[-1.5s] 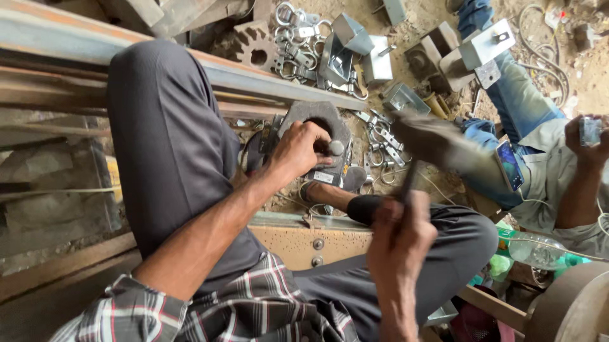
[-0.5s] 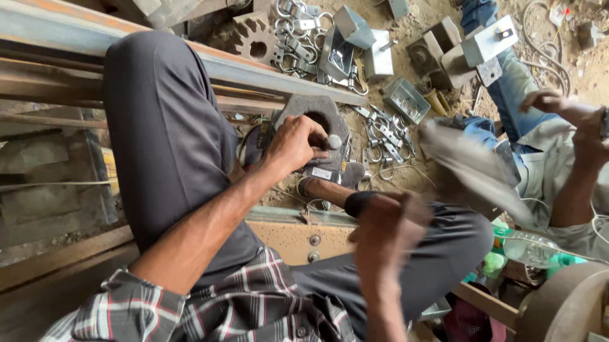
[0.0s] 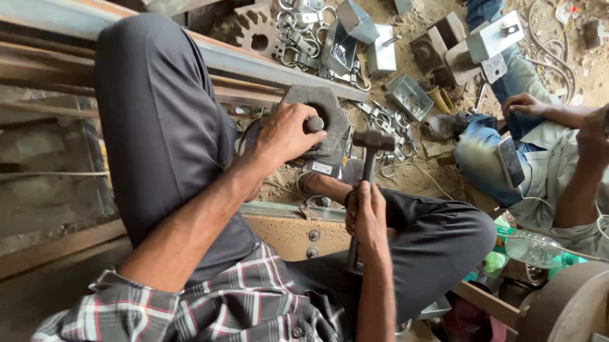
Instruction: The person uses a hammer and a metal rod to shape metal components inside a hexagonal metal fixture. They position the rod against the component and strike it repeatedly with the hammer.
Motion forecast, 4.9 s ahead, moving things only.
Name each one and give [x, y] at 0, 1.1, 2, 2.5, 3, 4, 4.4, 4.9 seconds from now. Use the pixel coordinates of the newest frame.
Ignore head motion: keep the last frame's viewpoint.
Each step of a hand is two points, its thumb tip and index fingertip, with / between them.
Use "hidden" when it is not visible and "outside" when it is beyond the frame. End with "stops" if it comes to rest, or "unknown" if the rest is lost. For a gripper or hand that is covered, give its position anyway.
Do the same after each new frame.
hammer with a steel handle: [367, 176] [366, 180] [364, 180] [359, 180] stops
dark metal rod with a round head: [314, 125] [310, 176] [313, 130] [320, 126] [345, 146] [296, 243] [290, 241] [290, 241]
left hand: [325, 135]/[319, 124] [314, 171]/[309, 157] [322, 125]/[306, 118] [332, 135]/[325, 125] [339, 147]/[353, 133] [298, 251]/[308, 239] [336, 121]/[330, 112] [298, 113]/[291, 79]

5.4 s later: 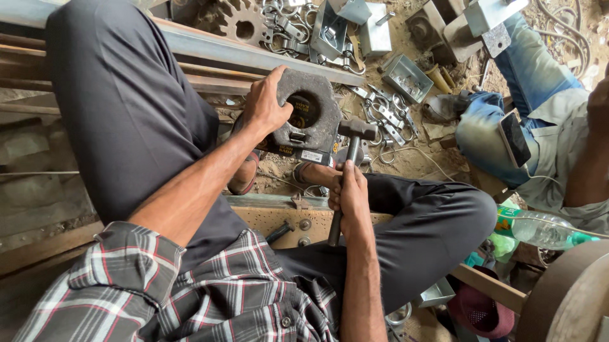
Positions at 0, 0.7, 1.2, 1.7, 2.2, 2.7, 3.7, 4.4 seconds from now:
hammer with a steel handle: [350, 161] [351, 160] [349, 162] [348, 161] [350, 161] [348, 161] [358, 158] [343, 140]
small steel clamp half: [298, 136] [298, 136] [303, 131] [308, 127] [313, 122] [311, 134] [312, 125] [311, 125]
left hand: [284, 102]/[280, 66] [284, 110]/[274, 76] [310, 145]/[306, 120] [309, 145]/[307, 128] [309, 127]/[312, 117] [306, 124]/[310, 123] [307, 138]/[308, 109] [298, 136]/[303, 106]
right hand: [349, 162]/[337, 170] [348, 162]/[337, 170] [347, 163]/[336, 171] [347, 164]/[336, 172] [348, 163]/[337, 172] [347, 163]/[336, 171] [353, 161]/[343, 171] [341, 156]/[347, 163]

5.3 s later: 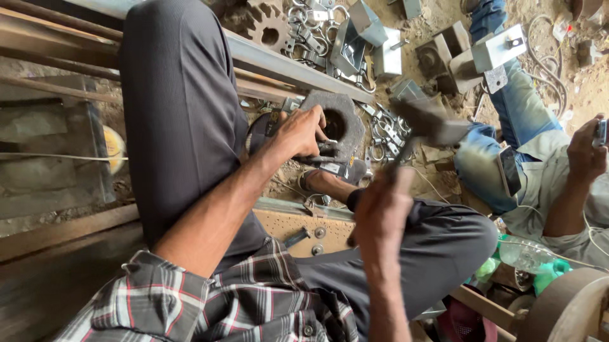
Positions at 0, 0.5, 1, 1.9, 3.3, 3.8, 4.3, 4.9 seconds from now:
hammer with a steel handle: [403, 157] [436, 156] [391, 164] [370, 190] [366, 79] [375, 83] [365, 93] [348, 125]
small steel clamp half: [328, 143] [328, 143] [327, 143] [331, 100] [332, 93] [336, 97] [334, 100] hidden
left hand: [313, 150]/[318, 120] [314, 152]/[319, 119] [314, 153]/[320, 123] [337, 111]/[337, 101] [321, 121]/[324, 93] [324, 121]/[328, 92] [324, 119]/[329, 91] [322, 122]/[326, 97]
right hand: [377, 173]/[376, 178] [402, 176]/[397, 183] [383, 180]/[382, 194] [367, 195]/[354, 201] [361, 96]/[364, 110] [369, 100]/[365, 113] [361, 107]/[363, 121] [342, 141]/[354, 137]

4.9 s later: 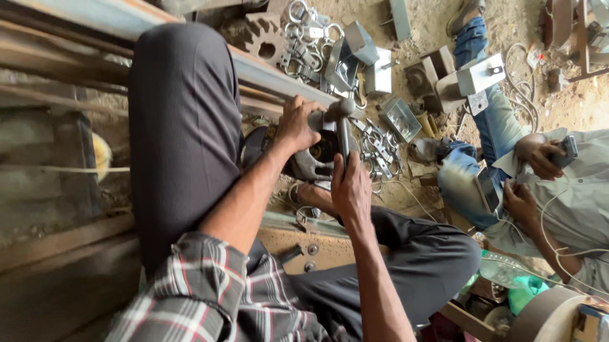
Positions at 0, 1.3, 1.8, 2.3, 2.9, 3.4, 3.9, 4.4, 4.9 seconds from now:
hammer with a steel handle: [344, 144] [359, 175] [354, 173] [356, 173] [356, 173] [353, 172] [354, 172] [354, 170] [356, 168]
left hand: [316, 138]/[321, 114] [334, 138]/[321, 116] [305, 96]/[302, 113] [317, 119]/[308, 113] [324, 133]/[316, 106] [326, 136]/[324, 105] [326, 136]/[322, 111] [324, 132]/[318, 106] [325, 136]/[321, 102]
right hand: [337, 160]/[348, 156] [353, 188]/[354, 191] [346, 191]/[352, 186] [348, 189]/[349, 190] [347, 188]/[351, 187] [342, 190]/[356, 180] [344, 190]/[352, 183] [345, 188]/[353, 182] [347, 186]/[358, 179]

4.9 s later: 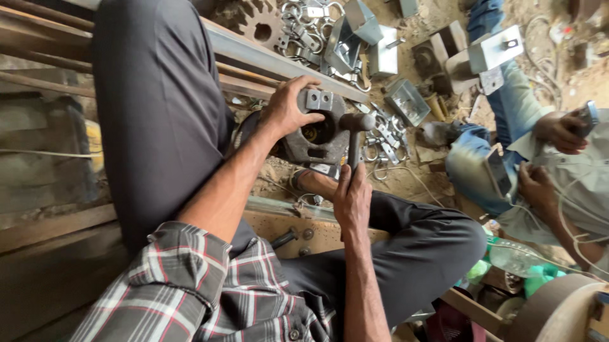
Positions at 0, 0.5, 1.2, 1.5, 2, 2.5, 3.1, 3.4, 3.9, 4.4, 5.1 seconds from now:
hammer with a steel handle: [354, 152] [343, 122] [350, 159] [347, 159] [345, 157] [342, 155] [325, 127] [329, 120] [322, 159] [324, 176] [313, 173]
small steel clamp half: [326, 100] [329, 105] [325, 106] [326, 105] [289, 58] hidden hidden hidden [315, 55] [342, 122] [350, 120]
small steel clamp half: [313, 99] [316, 104] [312, 103] [313, 104] [313, 99] [311, 102] hidden hidden hidden hidden [360, 144]
left hand: [322, 120]/[317, 85] [319, 124]/[312, 83] [324, 120]/[324, 93] [326, 117]/[328, 94] [303, 73]/[301, 60] [319, 120]/[315, 86] [316, 121]/[302, 72] [319, 117]/[311, 85] [309, 46]/[310, 60] [342, 103]/[337, 123] [336, 110]/[337, 111]
right hand: [345, 171]/[357, 164] [332, 148]/[347, 141] [344, 173]/[347, 175] [341, 174]/[344, 179] [339, 174]/[344, 176] [337, 171]/[342, 174] [326, 138]/[334, 144] [323, 139]/[333, 144] [326, 171]/[330, 169] [359, 155]/[352, 154] [366, 143]/[365, 144]

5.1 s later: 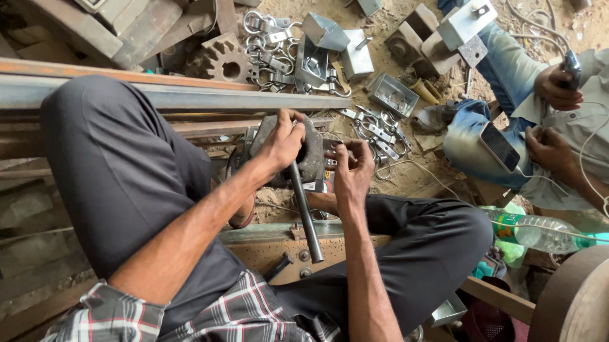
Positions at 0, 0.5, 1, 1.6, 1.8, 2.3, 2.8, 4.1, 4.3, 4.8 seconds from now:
hammer with a steel handle: [298, 187] [301, 189] [301, 190] [301, 191] [301, 191] [300, 194] [300, 195] [314, 171] [300, 176] [274, 172]
left hand: [303, 122]/[305, 121] [314, 126]/[323, 126] [320, 138]/[326, 124] [326, 140]/[327, 121] [326, 142]/[325, 123] [326, 140]/[328, 128] [323, 147]/[331, 136] [317, 153]/[317, 129] [303, 153]/[305, 130] [281, 151]/[284, 134]
right hand: [340, 144]/[341, 145] [336, 145]/[342, 133] [332, 146]/[336, 136] [324, 150]/[329, 136] [327, 148]/[331, 137] [333, 149]/[333, 135] [335, 147]/[331, 141] [437, 280]/[429, 286] [436, 317]/[435, 318] outside

